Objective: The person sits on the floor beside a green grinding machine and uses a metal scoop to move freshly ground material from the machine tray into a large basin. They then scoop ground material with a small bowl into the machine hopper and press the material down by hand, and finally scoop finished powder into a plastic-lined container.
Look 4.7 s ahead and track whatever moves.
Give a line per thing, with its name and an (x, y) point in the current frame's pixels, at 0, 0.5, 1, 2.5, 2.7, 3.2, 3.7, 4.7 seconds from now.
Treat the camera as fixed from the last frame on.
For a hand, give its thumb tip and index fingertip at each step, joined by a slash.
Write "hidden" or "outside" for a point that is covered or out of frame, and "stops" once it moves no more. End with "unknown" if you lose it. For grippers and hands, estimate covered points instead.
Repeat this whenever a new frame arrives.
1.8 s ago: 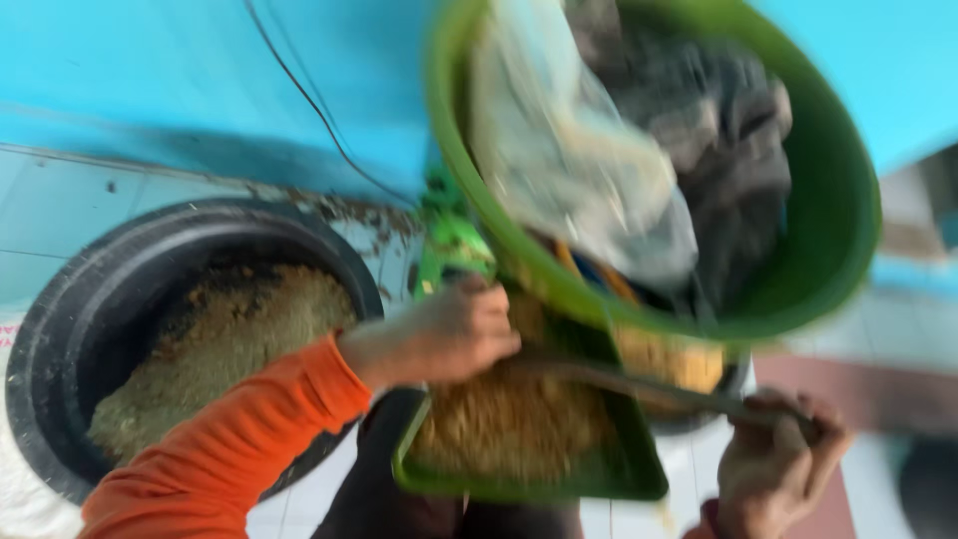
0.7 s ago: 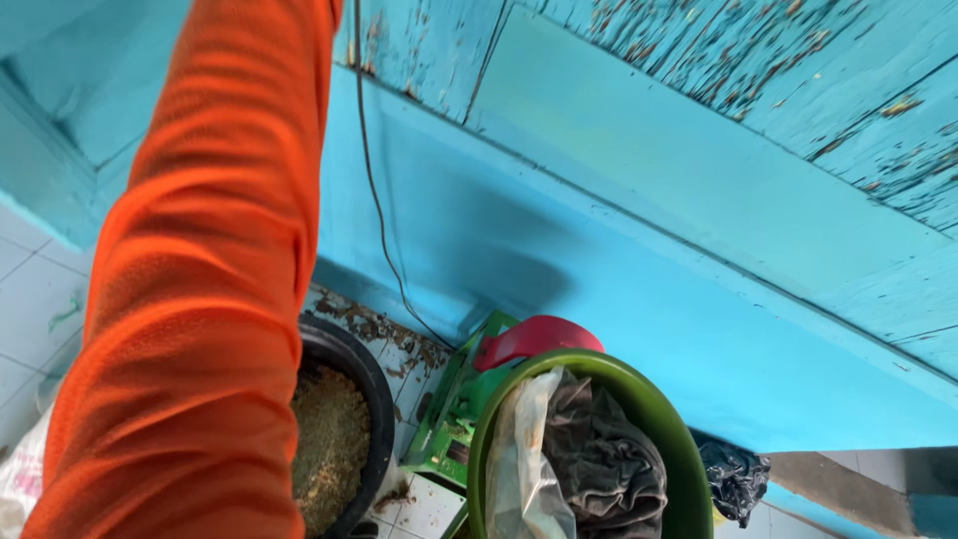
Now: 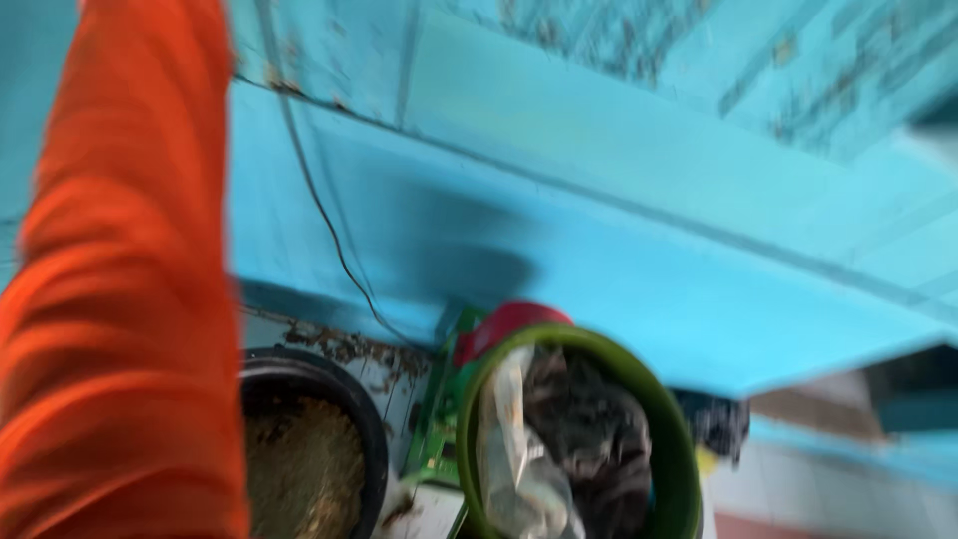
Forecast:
left hand: (273, 30)/outside outside/(477, 525) outside outside outside (510, 533)/(508, 529) (513, 528)/(518, 531) (515, 518)/(520, 519)
right hand: (622, 482)/(626, 476) outside outside outside outside outside outside outside

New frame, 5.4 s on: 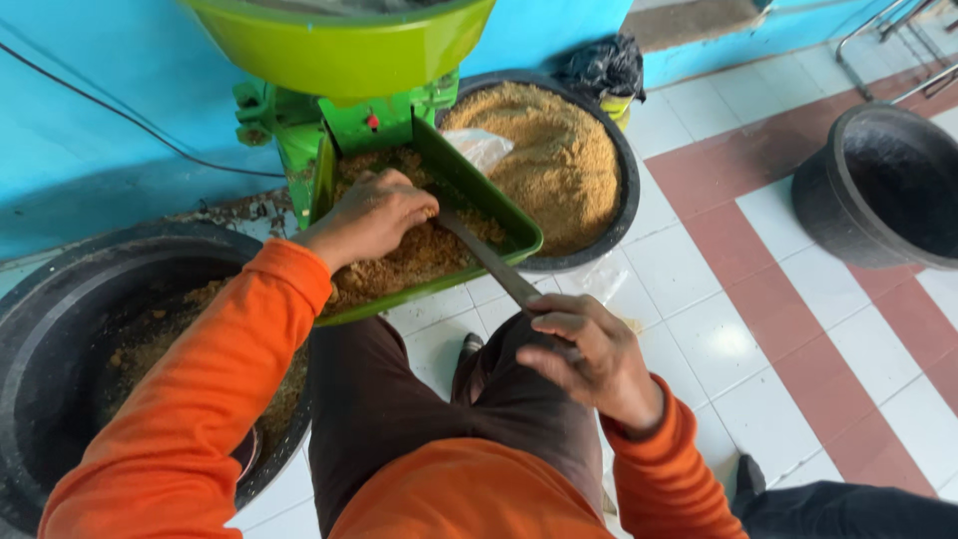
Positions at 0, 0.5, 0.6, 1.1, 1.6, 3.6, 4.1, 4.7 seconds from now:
long wooden spatula: (494, 265) (523, 250) (526, 252) (522, 252) (524, 253) hidden hidden (582, 182)
left hand: (427, 217)/(434, 209) (413, 207)/(419, 190) (410, 219)/(418, 202) (414, 256)/(417, 236) (407, 249)/(409, 231) unknown
right hand: (527, 362)/(549, 323) (570, 305)/(598, 292) (566, 308)/(596, 293) (545, 311)/(577, 296) (563, 311)/(586, 295) unknown

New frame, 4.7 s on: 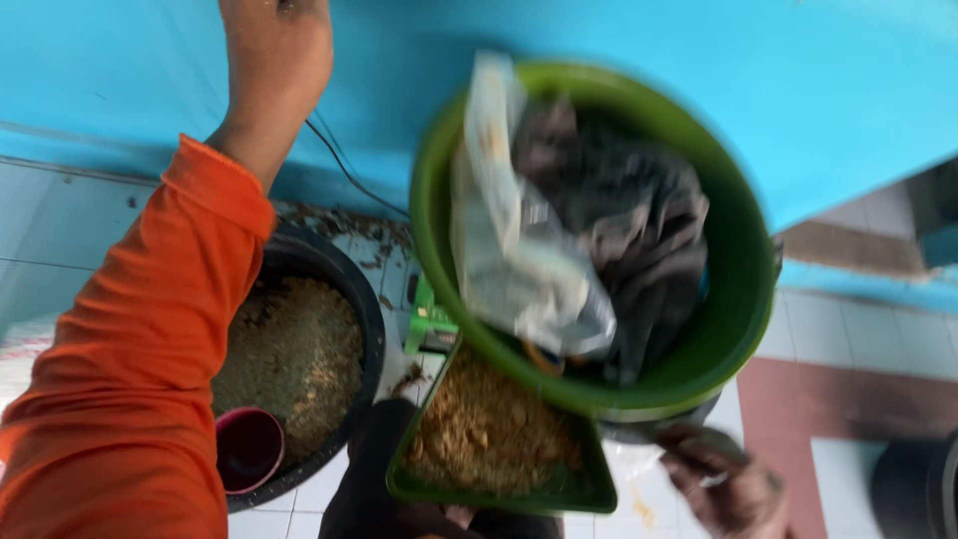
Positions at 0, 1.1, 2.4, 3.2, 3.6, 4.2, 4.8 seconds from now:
long wooden spatula: (674, 436) (582, 468) (530, 413) (521, 444) (523, 420) (562, 452) (532, 445)
left hand: outside/(291, 7) (471, 408)/(469, 410) (475, 406)/(462, 398) (429, 430)/(434, 429) (427, 417)/(411, 429) (482, 351)/(483, 346) (470, 427)/(478, 404)
right hand: (668, 463)/(678, 445) (600, 520)/(619, 532) (536, 449)/(547, 450) (535, 495)/(548, 499) (531, 463)/(542, 462) (585, 508)/(597, 511) (557, 504)/(568, 501)

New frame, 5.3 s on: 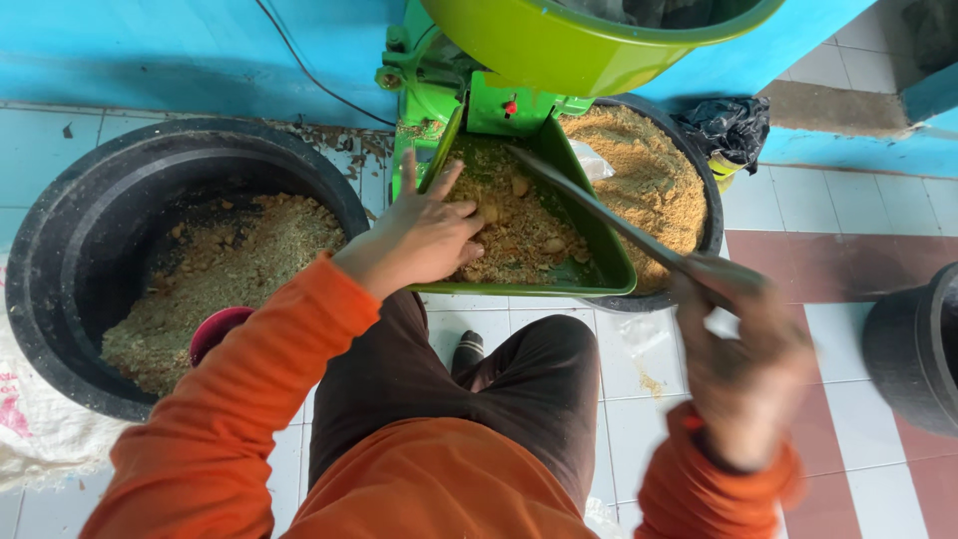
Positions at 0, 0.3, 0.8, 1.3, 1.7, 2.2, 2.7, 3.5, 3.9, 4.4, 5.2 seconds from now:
long wooden spatula: (614, 220) (605, 244) (535, 185) (571, 268) (516, 209) (584, 234) (684, 316) (645, 330) (631, 331) (633, 322) (585, 271)
left hand: (479, 250)/(472, 224) (498, 221)/(482, 196) (420, 255)/(427, 261) (432, 219)/(424, 225) (432, 224)/(420, 223) (451, 212)/(459, 201) (539, 277)/(573, 272) (450, 218)/(461, 207) (445, 226)/(448, 201) (455, 238)/(451, 214) (460, 238)/(456, 218)
right hand: (678, 288)/(696, 278) (647, 291)/(660, 280) (545, 230)/(553, 219) (616, 323)/(628, 305) (530, 275)/(539, 265) (601, 286)/(617, 278) (736, 421)/(768, 430) (667, 408)/(695, 413) (639, 405)/(676, 401) (646, 403)/(690, 396) (590, 333)/(617, 323)

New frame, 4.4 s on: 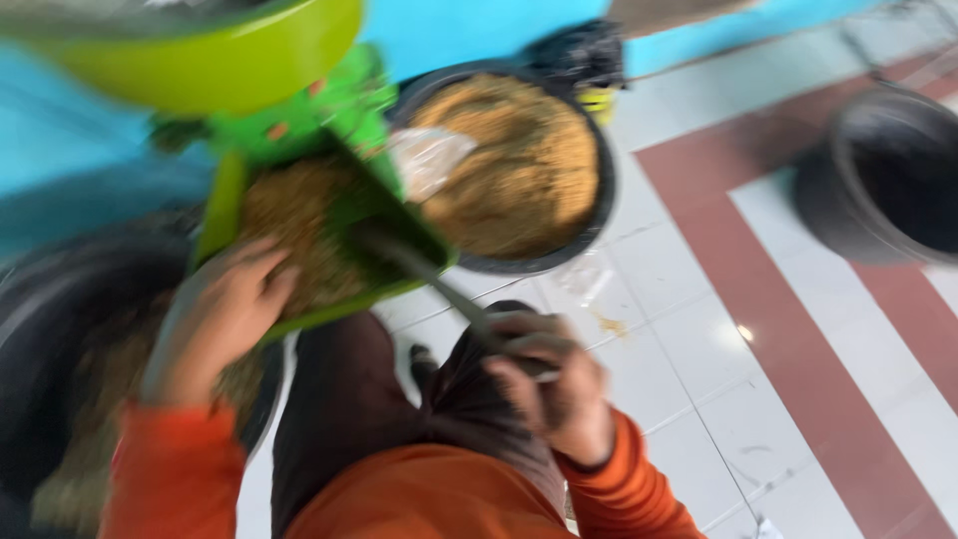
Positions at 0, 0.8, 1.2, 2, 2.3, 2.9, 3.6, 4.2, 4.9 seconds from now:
long wooden spatula: (446, 292) (358, 264) (419, 265) (352, 261) (347, 230) (410, 240) (388, 211) (499, 192) (587, 209)
left hand: (289, 272)/(281, 250) (295, 269)/(290, 251) (242, 224)/(247, 222) (255, 260)/(255, 225) (251, 263)/(251, 228) (253, 320)/(259, 293) (254, 206)/(251, 215) (346, 253)/(341, 269) (399, 271)/(427, 267)
right hand: (489, 364)/(523, 342) (396, 321)/(405, 303) (443, 329)/(464, 313) (366, 321)/(380, 302) (358, 290)/(362, 275) (438, 279)/(443, 267) (453, 246)/(460, 232) (593, 222)/(621, 212) (728, 254)/(740, 248)

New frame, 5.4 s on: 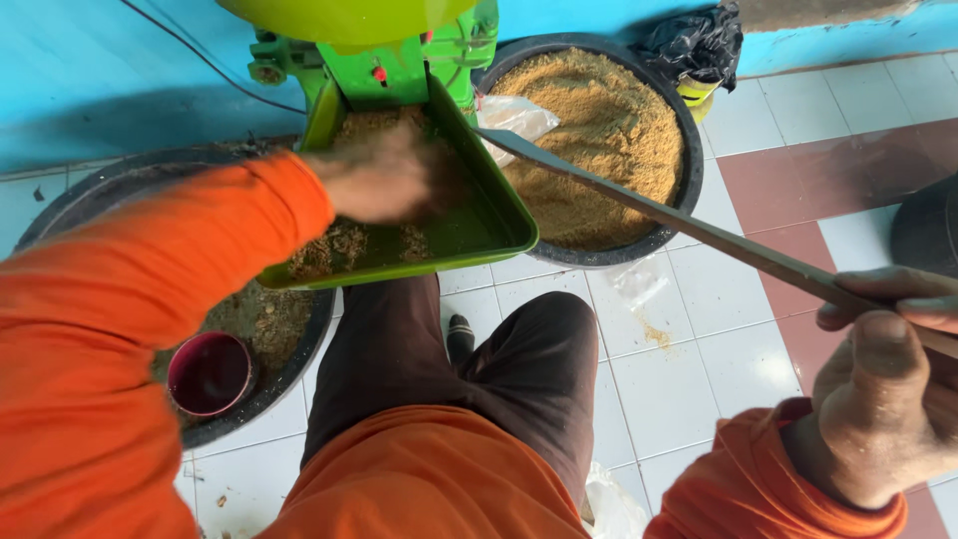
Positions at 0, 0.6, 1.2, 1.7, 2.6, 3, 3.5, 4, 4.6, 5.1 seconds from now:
long wooden spatula: (711, 237) (719, 246) (674, 249) (449, 292) (407, 174) (412, 203) (379, 175) (438, 172) (341, 103) (220, 64)
left hand: (427, 217)/(476, 194) (413, 253)/(454, 227) (393, 242)/(436, 237) (328, 153)/(339, 148) (348, 235)/(342, 241) (349, 191)/(341, 202) (339, 231)/(343, 227) (385, 226)/(382, 211) (362, 162)/(345, 162) (298, 143)/(291, 125)
right hand: (880, 323)/(888, 322) (899, 349)/(900, 349) (853, 343)/(854, 344) (564, 329)/(576, 313) (447, 222)/(446, 219) (467, 241)/(478, 236) (424, 232)/(421, 226) (496, 215)/(506, 206) (413, 217)/(430, 212) (339, 248)/(323, 231)

